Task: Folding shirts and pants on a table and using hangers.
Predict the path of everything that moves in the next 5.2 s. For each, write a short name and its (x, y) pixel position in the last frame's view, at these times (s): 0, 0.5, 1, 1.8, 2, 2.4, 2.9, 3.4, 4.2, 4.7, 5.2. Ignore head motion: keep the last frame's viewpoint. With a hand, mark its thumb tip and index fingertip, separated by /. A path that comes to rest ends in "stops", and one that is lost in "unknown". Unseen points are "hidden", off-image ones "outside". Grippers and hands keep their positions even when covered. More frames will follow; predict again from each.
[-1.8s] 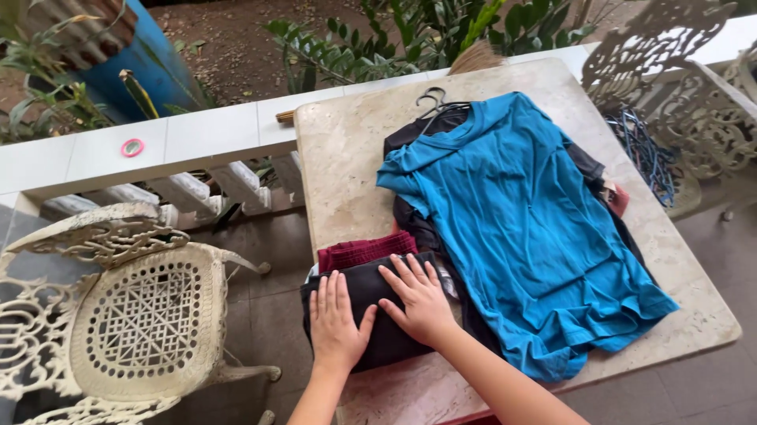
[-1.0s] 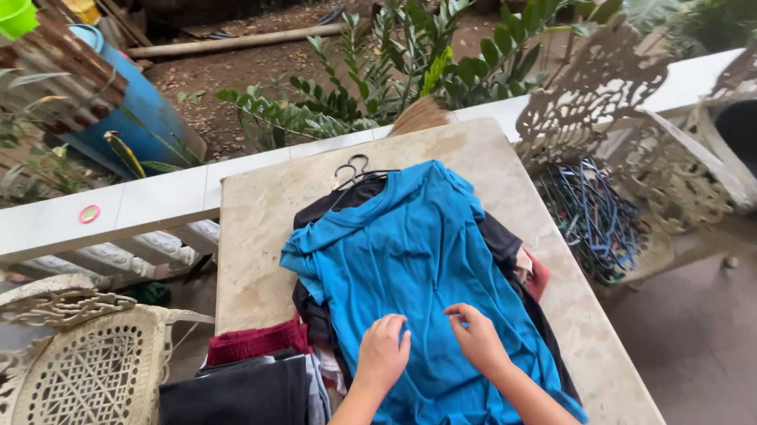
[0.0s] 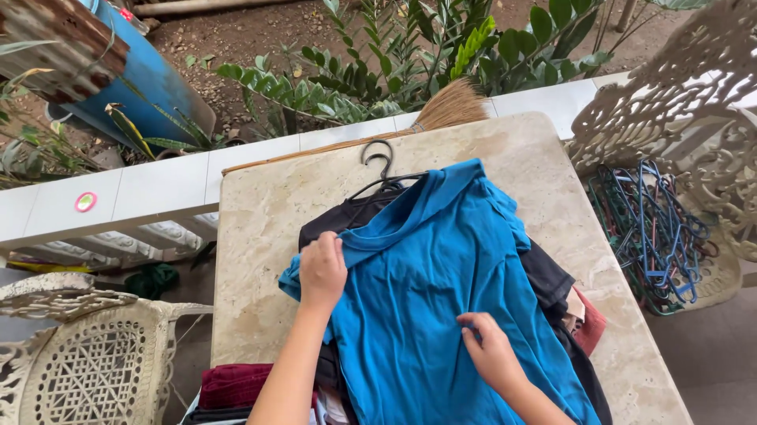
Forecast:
blue T-shirt: (432, 295) (450, 372) (462, 406) (449, 371) (449, 371) (449, 371) (449, 371) (449, 371) (449, 371) (450, 397) (434, 333)
black plastic hanger: (388, 183) (478, 376) (497, 364) (366, 352) (393, 334) (487, 325) (639, 304) (646, 245) hidden hidden hidden
left hand: (340, 242)/(335, 240) (407, 420)/(401, 416) (373, 411)/(373, 410) (408, 421)/(417, 423) (426, 422)/outside (503, 392)/(511, 384) (625, 306)/(609, 293) (674, 264)/(657, 253) (556, 371)/(546, 354) outside/(383, 419) (356, 263)/(316, 242)
right hand: (463, 333)/(458, 321) (487, 388)/(497, 373) (514, 367)/(530, 387) (451, 397)/(442, 400) outside (593, 418)/outside (712, 348)/(696, 353) (731, 268)/(704, 279) (575, 368)/(563, 352) (539, 392)/(541, 374) (465, 265)/(511, 215)

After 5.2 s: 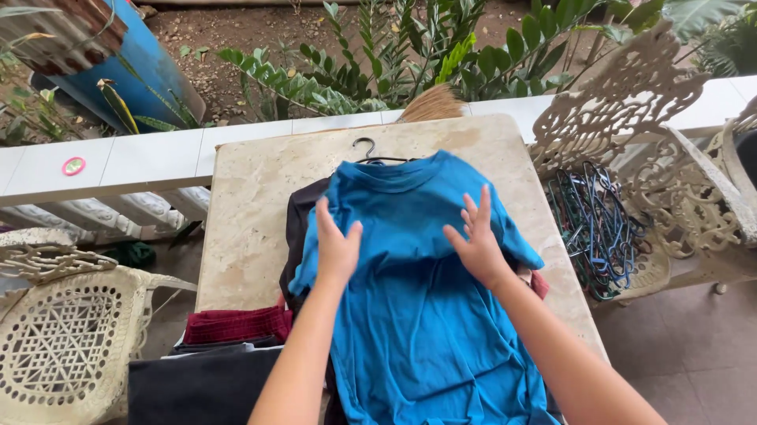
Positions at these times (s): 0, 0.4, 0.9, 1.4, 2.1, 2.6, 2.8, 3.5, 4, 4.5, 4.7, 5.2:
blue T-shirt: (416, 289) (413, 296) (414, 317) (431, 335) (455, 353) (428, 253) (430, 218) (425, 296) (438, 321) (443, 327) (445, 333) (484, 355)
left hand: (354, 220)/(322, 199) (343, 314)/(319, 307) (323, 327)/(324, 325) (358, 330)/(367, 329) (216, 313)/(233, 311) (233, 164)/(255, 171) (162, 212)/(191, 216) (283, 355)/(283, 365) outside/(320, 424) (319, 421)/outside (320, 424)/outside (495, 337)/(477, 320)
right hand: (448, 228)/(490, 188) (496, 297)/(509, 285) (502, 313)/(487, 315) (520, 329)/(500, 322) (654, 298)/(641, 297) (607, 185)/(595, 183) (692, 202)/(683, 203) (577, 335)/(566, 341) (583, 373)/(580, 378) (593, 375)/(592, 382) (597, 386)/(602, 395) (482, 353)/(476, 301)

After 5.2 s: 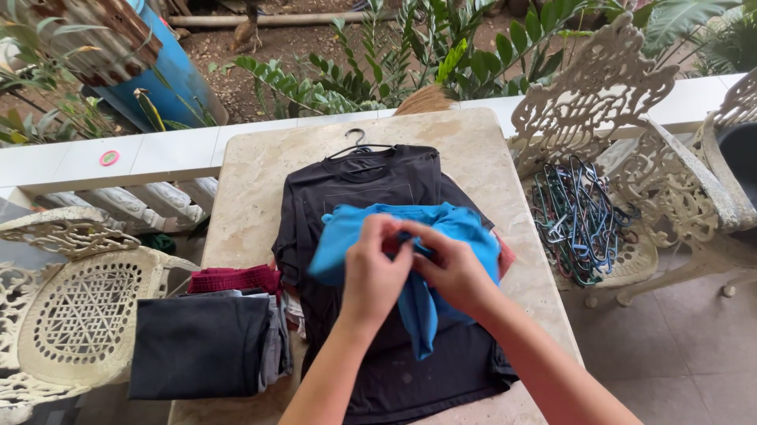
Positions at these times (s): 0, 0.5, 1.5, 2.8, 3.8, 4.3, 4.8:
blue T-shirt: (408, 260) (409, 275) (383, 169) (396, 310) (392, 291) (398, 292) (389, 285)
left hand: (410, 239)/(395, 224) (381, 322)/(361, 317) (292, 194)/(280, 188) (371, 310)/(369, 301) (410, 208)/(407, 199) (401, 204)/(394, 195) (443, 293)/(431, 261)
right hand: (409, 262)/(406, 223) (418, 211)/(417, 205) (478, 136)/(475, 127) (436, 279)/(454, 253) (481, 291)/(495, 288) (482, 281)/(484, 278) (448, 278)/(458, 246)

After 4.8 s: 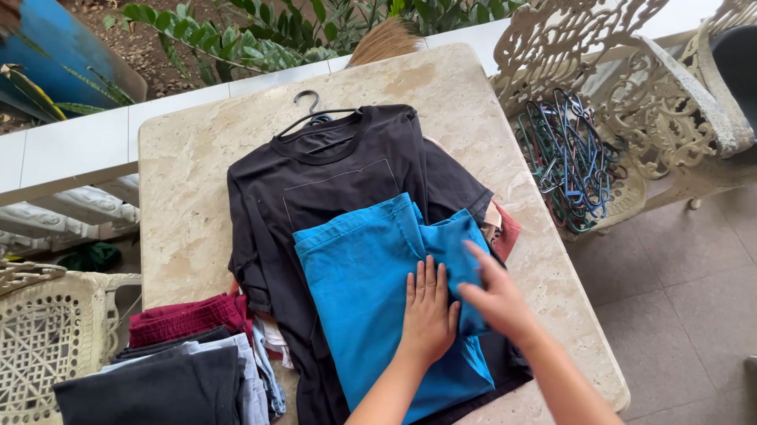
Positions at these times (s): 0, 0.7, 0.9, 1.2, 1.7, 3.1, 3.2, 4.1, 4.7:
blue T-shirt: (390, 305) (394, 317) (392, 311) (395, 306) (396, 309) (388, 318) (390, 319) (379, 327) (381, 330)
left hand: (456, 303)/(436, 267) (427, 332)/(420, 301) (441, 332)/(420, 277) (449, 334)/(427, 267) (460, 342)/(436, 268) (396, 264)/(389, 273) (389, 261)/(381, 267) (382, 283)/(388, 272) (373, 335)/(380, 307)
right hand: (462, 289)/(466, 246) (475, 270)/(500, 245) (475, 266)/(484, 263) (476, 262)/(479, 256) (484, 274)/(494, 276) (420, 240)/(425, 237) (420, 256)/(430, 249) (429, 359)/(432, 354) (432, 365)/(421, 331)

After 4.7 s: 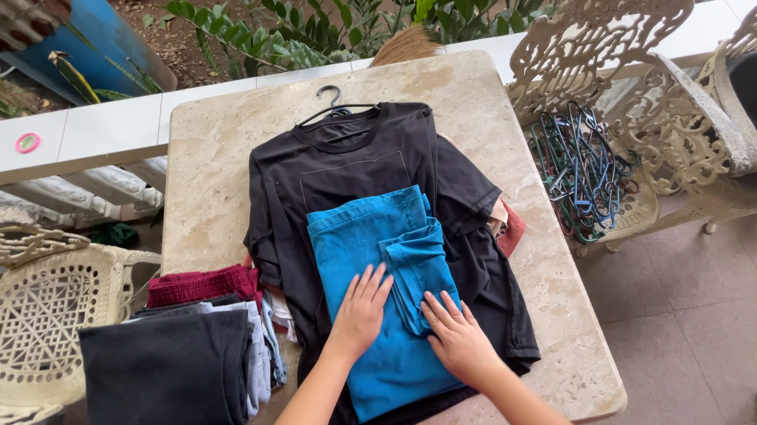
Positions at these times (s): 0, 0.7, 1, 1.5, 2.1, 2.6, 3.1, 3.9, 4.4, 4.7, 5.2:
blue T-shirt: (388, 297) (394, 301) (394, 303) (381, 257) (369, 242) (366, 232) (373, 239) (400, 293) (401, 282) (401, 282) (408, 289)
left hand: (380, 301)/(389, 275) (362, 414)/(377, 379) (365, 419)/(380, 380) (320, 289)/(342, 289) (306, 226)/(309, 232) (303, 223)/(301, 231) (330, 281)/(324, 297) (341, 298)/(336, 304) (403, 297)/(391, 267) (412, 297)/(397, 255) (390, 310)/(354, 285)
right hand: (433, 332)/(426, 299) (483, 345)/(441, 330) (477, 349)/(446, 339) (446, 263)/(433, 265) (408, 193)/(416, 192) (411, 188)/(427, 181) (428, 244)/(427, 248) (457, 295)/(466, 303) (424, 283)/(424, 258) (412, 286)/(417, 253) (457, 301)/(492, 299)

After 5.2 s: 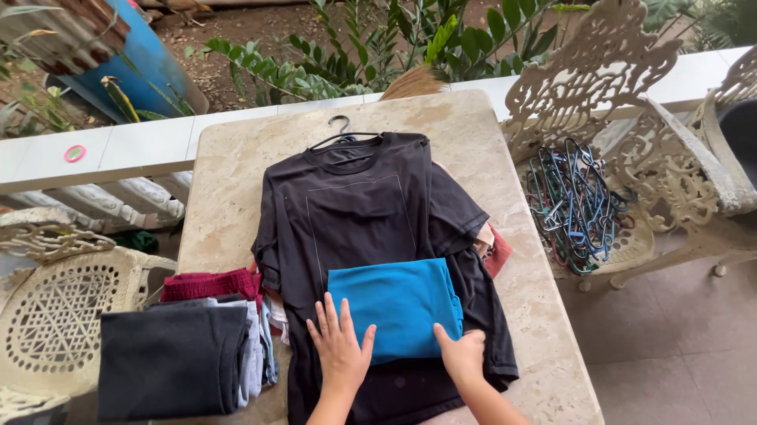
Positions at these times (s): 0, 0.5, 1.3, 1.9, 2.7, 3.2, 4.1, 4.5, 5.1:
blue T-shirt: (394, 309) (395, 317) (238, 359) (182, 350) (147, 361) (159, 341) stops
black T-shirt with square outline: (373, 248) (373, 248) (373, 248) (373, 248) (373, 248) (373, 248) (373, 248) (360, 256) (372, 292)
black plastic hanger: (343, 135) (343, 135) (343, 135) (343, 135) (343, 135) (343, 135) (343, 135) (343, 135) (341, 169)
left hand: (373, 326)/(341, 300) (427, 349)/(442, 355) (92, 335)/(168, 308) (93, 335)/(96, 322) (65, 328)/(64, 332) (139, 376)/(107, 326) (306, 274)/(296, 265) (290, 261)/(273, 264) (314, 328)/(309, 322)
right hand: (440, 324)/(473, 325) (421, 314)/(423, 305) (301, 327)/(305, 307) (219, 313)/(240, 308) (160, 320)/(177, 302) (143, 366)/(151, 327) (355, 279)/(360, 270) (411, 239)/(424, 236) (438, 300)/(449, 322)

